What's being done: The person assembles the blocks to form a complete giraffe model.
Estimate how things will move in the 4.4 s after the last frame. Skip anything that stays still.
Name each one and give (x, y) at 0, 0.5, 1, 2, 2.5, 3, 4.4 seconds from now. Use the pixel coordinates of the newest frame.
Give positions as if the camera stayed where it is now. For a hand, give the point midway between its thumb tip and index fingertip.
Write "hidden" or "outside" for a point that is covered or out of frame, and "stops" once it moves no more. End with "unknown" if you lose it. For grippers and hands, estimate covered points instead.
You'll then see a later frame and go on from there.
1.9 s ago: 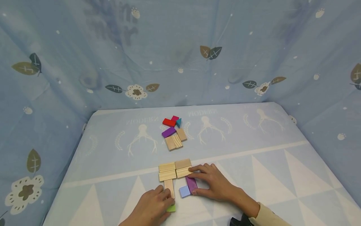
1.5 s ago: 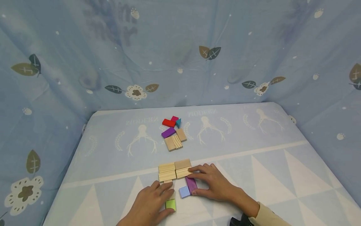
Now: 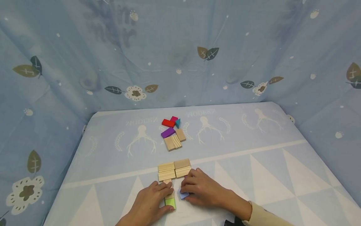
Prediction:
light blue square block: (184, 195) (192, 201) (194, 199) stops
plain wooden block: (180, 135) (180, 135) (180, 135) (180, 135) (180, 135) (180, 135) (193, 153)
right hand: (181, 197) (190, 205) (192, 203) (184, 170) (182, 146) (179, 137) (192, 157)

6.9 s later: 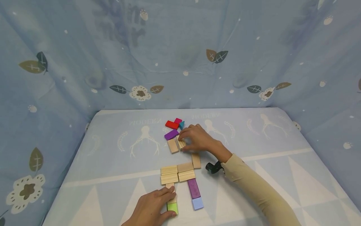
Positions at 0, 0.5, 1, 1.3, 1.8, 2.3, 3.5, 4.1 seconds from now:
striped wooden block: (182, 144) (192, 141) (192, 144) (193, 145) stops
violet rectangular block: (171, 134) (171, 134) (171, 134) (171, 134) (171, 134) (171, 135) (186, 122) (191, 130)
right hand: (179, 146) (190, 145) (191, 146) (192, 147) (191, 144) (172, 135) (181, 121) (188, 128)

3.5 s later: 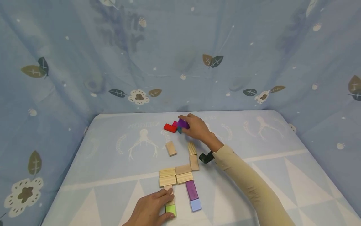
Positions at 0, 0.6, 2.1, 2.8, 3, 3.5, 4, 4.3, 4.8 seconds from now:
violet rectangular block: (183, 124) (189, 132) (187, 136) stops
red rectangular block: (170, 128) (170, 128) (170, 128) (166, 127) (166, 126) (164, 122) (176, 112) (185, 116) (186, 124)
right hand: (179, 123) (186, 130) (183, 130) (164, 124) (164, 127) (160, 122) (173, 111) (182, 113) (184, 119)

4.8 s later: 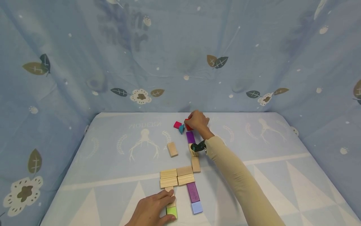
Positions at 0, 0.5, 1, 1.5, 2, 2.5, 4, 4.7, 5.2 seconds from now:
magenta square block: (178, 125) (178, 125) (178, 125) (176, 125) (175, 129) (178, 112) hidden (185, 119) (185, 119)
right hand: (186, 120) (184, 122) (185, 119) (173, 126) (171, 125) (176, 113) (177, 118) (179, 134) (171, 135)

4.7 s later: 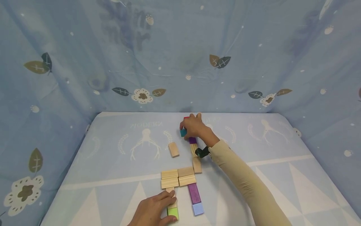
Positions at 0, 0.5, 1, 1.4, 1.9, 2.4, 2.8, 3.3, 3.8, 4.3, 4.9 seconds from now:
teal triangular block: (183, 132) (178, 133) (183, 116) (194, 112) (195, 118) stops
left hand: (176, 211) (176, 212) (176, 211) (176, 211) (176, 211) (176, 211) (176, 211) (176, 211) (176, 211) (177, 211) (179, 176)
right hand: (180, 135) (173, 135) (179, 118) (192, 111) (193, 116) (191, 115) (190, 116) (194, 116) (190, 162) (192, 202) (192, 202)

